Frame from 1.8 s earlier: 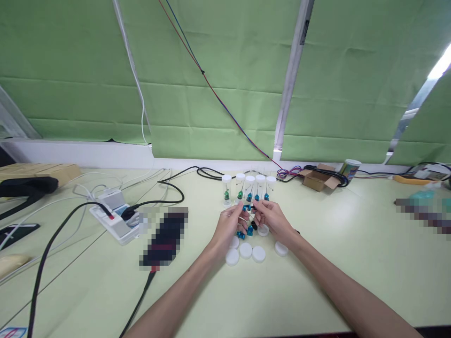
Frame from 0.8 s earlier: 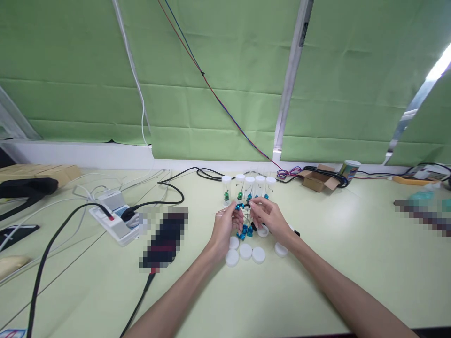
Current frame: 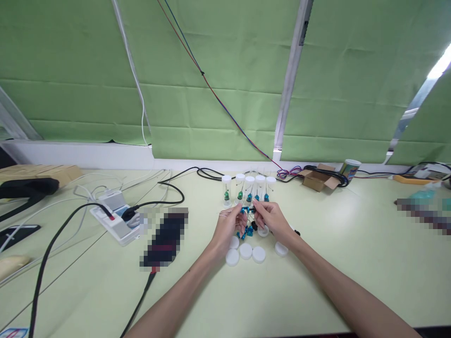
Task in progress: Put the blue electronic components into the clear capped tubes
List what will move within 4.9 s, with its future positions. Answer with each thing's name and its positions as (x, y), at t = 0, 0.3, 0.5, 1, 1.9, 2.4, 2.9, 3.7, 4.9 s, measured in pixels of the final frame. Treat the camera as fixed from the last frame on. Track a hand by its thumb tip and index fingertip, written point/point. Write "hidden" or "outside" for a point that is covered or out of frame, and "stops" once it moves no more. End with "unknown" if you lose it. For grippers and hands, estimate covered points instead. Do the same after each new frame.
right hand: (254, 199)/(259, 218) (255, 199)/(254, 207) (252, 204)/(250, 201) (252, 202)/(250, 205) (253, 201)/(250, 203) (252, 204)/(249, 202) (254, 200)/(249, 204) (251, 205)/(248, 202) (251, 206)/(250, 206)

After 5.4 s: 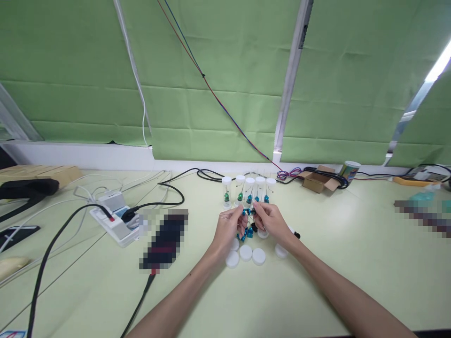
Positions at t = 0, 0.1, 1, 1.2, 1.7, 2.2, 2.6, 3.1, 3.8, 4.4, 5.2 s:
right hand: (254, 202)/(259, 218) (255, 201)/(259, 218) (253, 203)/(258, 221) (254, 202)/(258, 223) (251, 207)/(250, 211) (254, 201)/(261, 225) (255, 201)/(250, 208) (253, 203)/(258, 223) (253, 202)/(262, 225) (251, 206)/(248, 206) (253, 203)/(259, 224)

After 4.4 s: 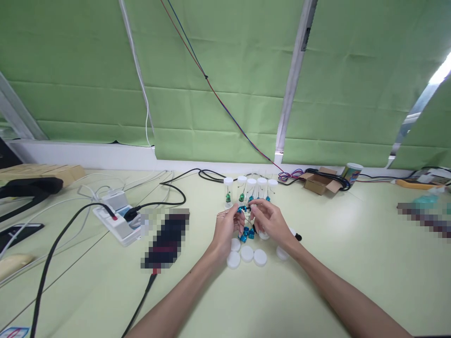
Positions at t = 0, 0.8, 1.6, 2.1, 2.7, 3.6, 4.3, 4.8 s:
blue electronic component with wire leads: (247, 208) (252, 214) (248, 210) (253, 215) (247, 210) (255, 216) (248, 211) (253, 215)
blue electronic component with black end: (241, 209) (248, 215) (243, 211) (248, 215) (242, 211) (250, 217) (244, 212) (249, 215)
left hand: (240, 203)/(245, 218) (248, 207)/(250, 224) (244, 204)/(246, 220) (250, 207)/(250, 224) (243, 204)/(246, 221) (251, 208)/(253, 226) (245, 205)/(246, 221) (248, 206)/(250, 224)
right hand: (253, 206)/(249, 207) (254, 204)/(260, 225) (252, 208)/(250, 213) (256, 204)/(262, 228) (252, 208)/(249, 211) (257, 202)/(261, 227) (253, 208)/(253, 215) (254, 204)/(260, 226)

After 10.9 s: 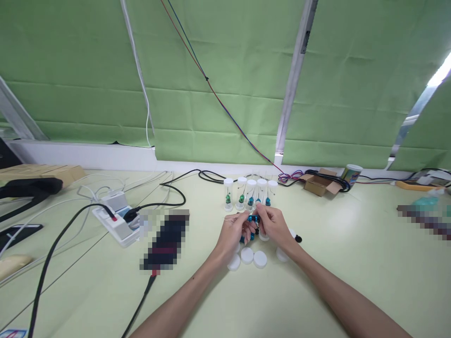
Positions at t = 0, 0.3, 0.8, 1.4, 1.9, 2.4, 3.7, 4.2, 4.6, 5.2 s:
blue electronic component with wire leads: (255, 218) (249, 213) (256, 220) (250, 215) (252, 217) (254, 219) (252, 216) (252, 216) (257, 208) (256, 215)
left hand: (252, 210)/(255, 226) (247, 208)/(251, 222) (251, 211)/(255, 229) (246, 208)/(250, 223) (250, 209)/(252, 227) (250, 209)/(253, 227) (249, 208)/(248, 225) (250, 207)/(248, 225) (255, 212)/(251, 206) (256, 219)/(258, 212)
right hand: (258, 204)/(255, 221) (253, 210)/(253, 217) (255, 206)/(258, 224) (252, 211)/(256, 222) (253, 208)/(259, 229) (255, 206)/(260, 225) (251, 213)/(251, 221) (251, 212)/(254, 222) (258, 201)/(262, 216) (252, 207)/(257, 223)

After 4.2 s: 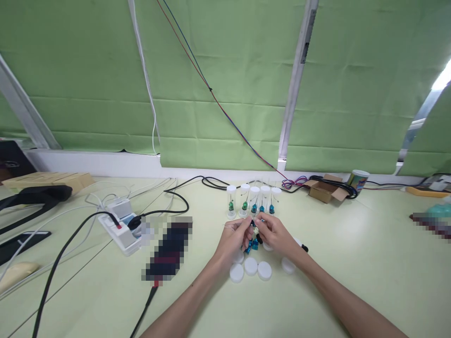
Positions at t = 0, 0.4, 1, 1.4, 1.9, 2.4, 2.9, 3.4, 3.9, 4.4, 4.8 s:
blue electronic component with wire leads: (256, 224) (261, 215) (260, 223) (261, 223) (260, 229) (264, 224) (267, 226) (266, 225) (264, 224) (262, 223) (266, 225)
blue electronic component with black end: (252, 224) (257, 217) (257, 224) (248, 221) (252, 231) (250, 238) stops
left hand: (254, 215)/(252, 233) (259, 220)/(255, 213) (261, 227)/(262, 220) (254, 223)/(251, 222) (256, 231)/(253, 232) (251, 230)/(247, 232) (254, 239)/(246, 242) (258, 249)/(245, 242) stops
right hand: (255, 220)/(258, 231) (262, 209)/(266, 224) (256, 215)/(261, 232) (262, 210)/(261, 222) (257, 219)/(253, 216) (268, 210)/(264, 211) (268, 210)/(263, 212) (269, 209)/(266, 215) stops

